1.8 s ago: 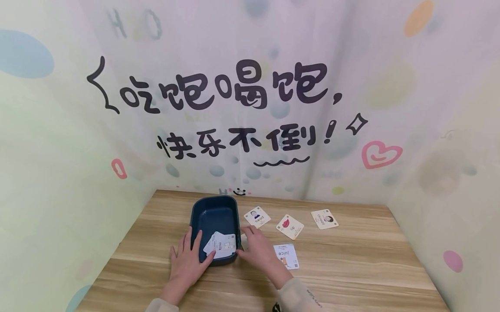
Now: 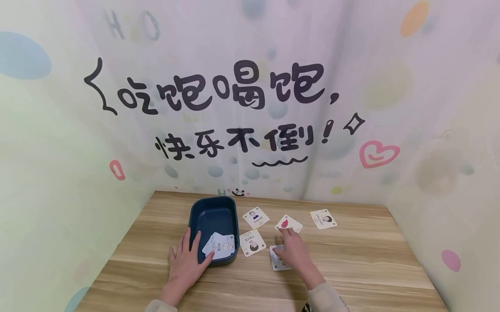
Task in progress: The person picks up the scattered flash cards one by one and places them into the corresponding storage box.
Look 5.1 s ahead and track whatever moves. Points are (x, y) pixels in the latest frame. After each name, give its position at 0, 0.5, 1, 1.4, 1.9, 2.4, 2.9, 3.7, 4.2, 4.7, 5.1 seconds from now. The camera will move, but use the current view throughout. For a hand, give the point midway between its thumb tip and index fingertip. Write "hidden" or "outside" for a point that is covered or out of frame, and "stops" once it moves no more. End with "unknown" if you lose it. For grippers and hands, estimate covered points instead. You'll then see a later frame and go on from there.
right hand: (275, 239) (286, 233) (293, 229) (294, 229) (296, 230) (295, 229) (293, 229) (292, 231) (292, 232) (289, 231) (286, 230)

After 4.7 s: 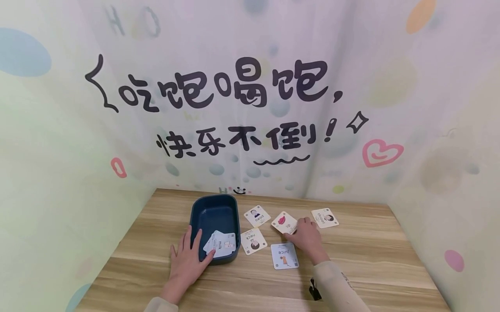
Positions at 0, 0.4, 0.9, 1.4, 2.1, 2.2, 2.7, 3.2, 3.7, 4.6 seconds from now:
cream flash card with red lips: (284, 224) (281, 223) (275, 222) (267, 222) (258, 222) (256, 222) (249, 223) (241, 225) (235, 229) (227, 236)
right hand: (291, 230) (288, 229) (281, 228) (274, 227) (265, 226) (264, 226) (257, 226) (250, 229) (244, 231) (236, 237)

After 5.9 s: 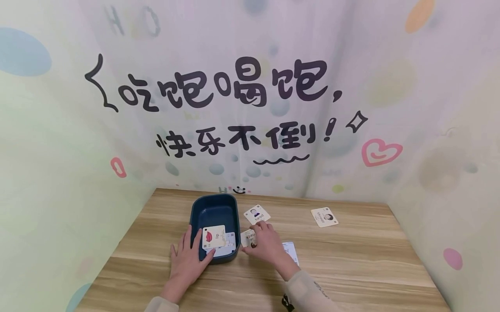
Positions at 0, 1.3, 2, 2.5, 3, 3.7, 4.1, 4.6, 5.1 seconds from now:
light blue juice flash card: (290, 252) (290, 252) (290, 252) (286, 254) (285, 255) (282, 251) (278, 248) (273, 244) (265, 240)
right hand: (246, 237) (272, 249) (284, 254) (287, 253) (286, 254) (283, 250) (281, 247) (276, 243) (268, 239)

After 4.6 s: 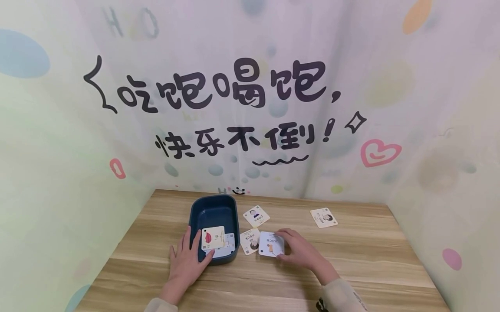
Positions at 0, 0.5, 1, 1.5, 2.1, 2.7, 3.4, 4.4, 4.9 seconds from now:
light blue juice flash card: (272, 244) (264, 241) (255, 239) (249, 238) (242, 238) (235, 239) (222, 246) stops
right hand: (275, 243) (267, 240) (259, 238) (253, 237) (245, 237) (238, 238) (237, 239) (268, 230) (285, 224)

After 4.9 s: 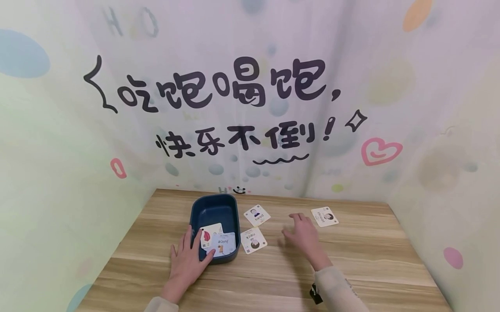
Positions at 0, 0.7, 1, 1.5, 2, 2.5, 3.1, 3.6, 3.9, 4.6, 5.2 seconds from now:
cream throat flash card: (325, 217) (325, 217) (325, 217) (325, 217) (322, 216) (312, 213) (293, 213) (284, 216) (280, 218) (264, 221) (249, 225)
right hand: (286, 223) (313, 216) (323, 219) (327, 225) (327, 226) (317, 222) (299, 218) (291, 220) (285, 222) (272, 226) (257, 229)

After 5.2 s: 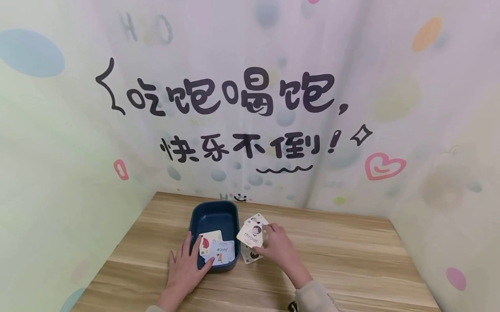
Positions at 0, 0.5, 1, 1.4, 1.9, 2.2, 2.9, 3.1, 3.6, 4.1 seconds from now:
cream throat flash card: (251, 233) (238, 237) (229, 241) (218, 248) stops
right hand: (258, 238) (245, 241) (237, 243) (238, 240) (253, 234) (256, 231) (261, 228) stops

